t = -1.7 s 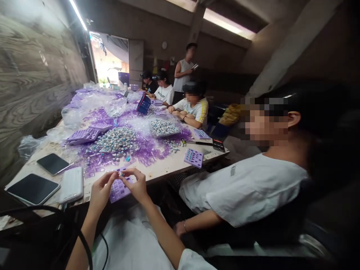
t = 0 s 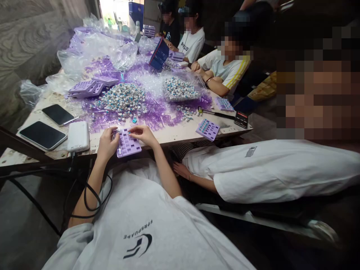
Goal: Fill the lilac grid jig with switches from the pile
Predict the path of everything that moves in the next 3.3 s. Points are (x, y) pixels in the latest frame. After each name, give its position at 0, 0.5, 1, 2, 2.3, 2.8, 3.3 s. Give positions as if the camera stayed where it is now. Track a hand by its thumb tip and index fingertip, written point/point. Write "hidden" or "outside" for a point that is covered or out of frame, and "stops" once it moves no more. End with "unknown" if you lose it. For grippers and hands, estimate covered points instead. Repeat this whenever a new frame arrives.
right hand: (127, 135)/(127, 132) (127, 134)/(127, 131) (127, 132)/(127, 130) (128, 127)/(129, 125) (128, 129)/(129, 126) (126, 134)/(127, 132) (122, 137)/(119, 136)

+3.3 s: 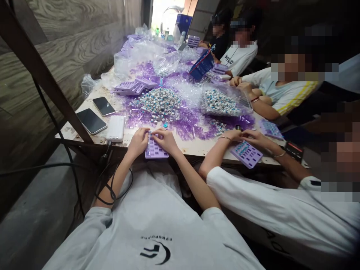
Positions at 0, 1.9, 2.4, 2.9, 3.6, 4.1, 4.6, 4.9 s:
right hand: (152, 136)/(151, 135) (258, 136)/(251, 137) unknown

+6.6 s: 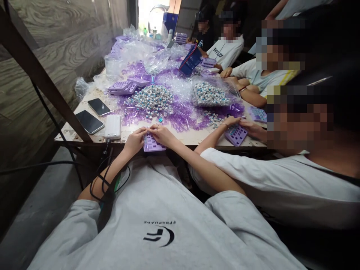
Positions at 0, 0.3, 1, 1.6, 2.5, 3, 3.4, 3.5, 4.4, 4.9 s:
left hand: (141, 138)/(151, 131) (142, 138)/(151, 132) (140, 130)/(146, 124) (147, 134)/(144, 126) (143, 136)/(138, 137) (150, 147)/(147, 144) (150, 140)/(148, 125) (150, 138)/(149, 123) (152, 129)/(152, 126) (151, 129)/(150, 127)
right hand: (153, 133)/(145, 130) (154, 134)/(146, 131) (150, 130)/(147, 129) (149, 132)/(146, 130) (148, 134)/(146, 132) (151, 137)/(149, 134) (155, 130)/(155, 126) (155, 129)/(155, 126) (153, 132)/(157, 123) (154, 130)/(159, 117)

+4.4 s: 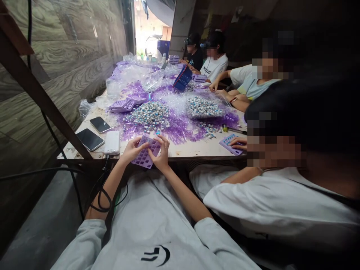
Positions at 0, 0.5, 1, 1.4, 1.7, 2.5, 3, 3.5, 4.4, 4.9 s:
left hand: (149, 144)/(149, 141) (148, 144)/(147, 142) (142, 138)/(142, 138) (142, 138)/(141, 137) (141, 138)/(140, 138) (139, 145)/(141, 139) stops
right hand: (150, 147)/(154, 139) (151, 145)/(155, 133) (163, 122)/(163, 121) (164, 119)/(163, 117) (155, 122)/(155, 121) (143, 146)/(142, 145) (141, 145)/(139, 144) (145, 142)/(144, 140) (161, 143)/(161, 142) (142, 145)/(143, 143)

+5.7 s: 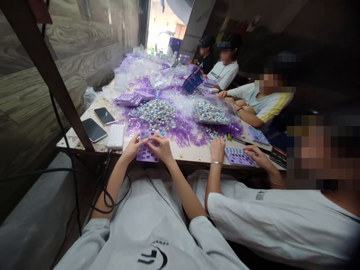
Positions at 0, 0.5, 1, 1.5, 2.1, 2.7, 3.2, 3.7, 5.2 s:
right hand: (147, 143)/(146, 141) (152, 141)/(158, 128) (156, 136)/(159, 127) (167, 127)/(169, 128) (161, 134)/(162, 133) (152, 145)/(152, 143) (145, 146)/(144, 144) (145, 146)/(143, 144) (152, 135)/(150, 133)

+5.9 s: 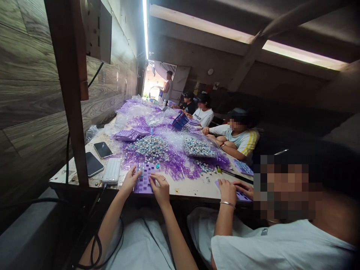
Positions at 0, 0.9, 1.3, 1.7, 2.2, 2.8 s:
right hand: (151, 178)/(148, 176) (150, 178)/(152, 171) (144, 178)/(144, 171) (143, 179)/(144, 172) (145, 179)/(146, 171) (152, 175)/(156, 164)

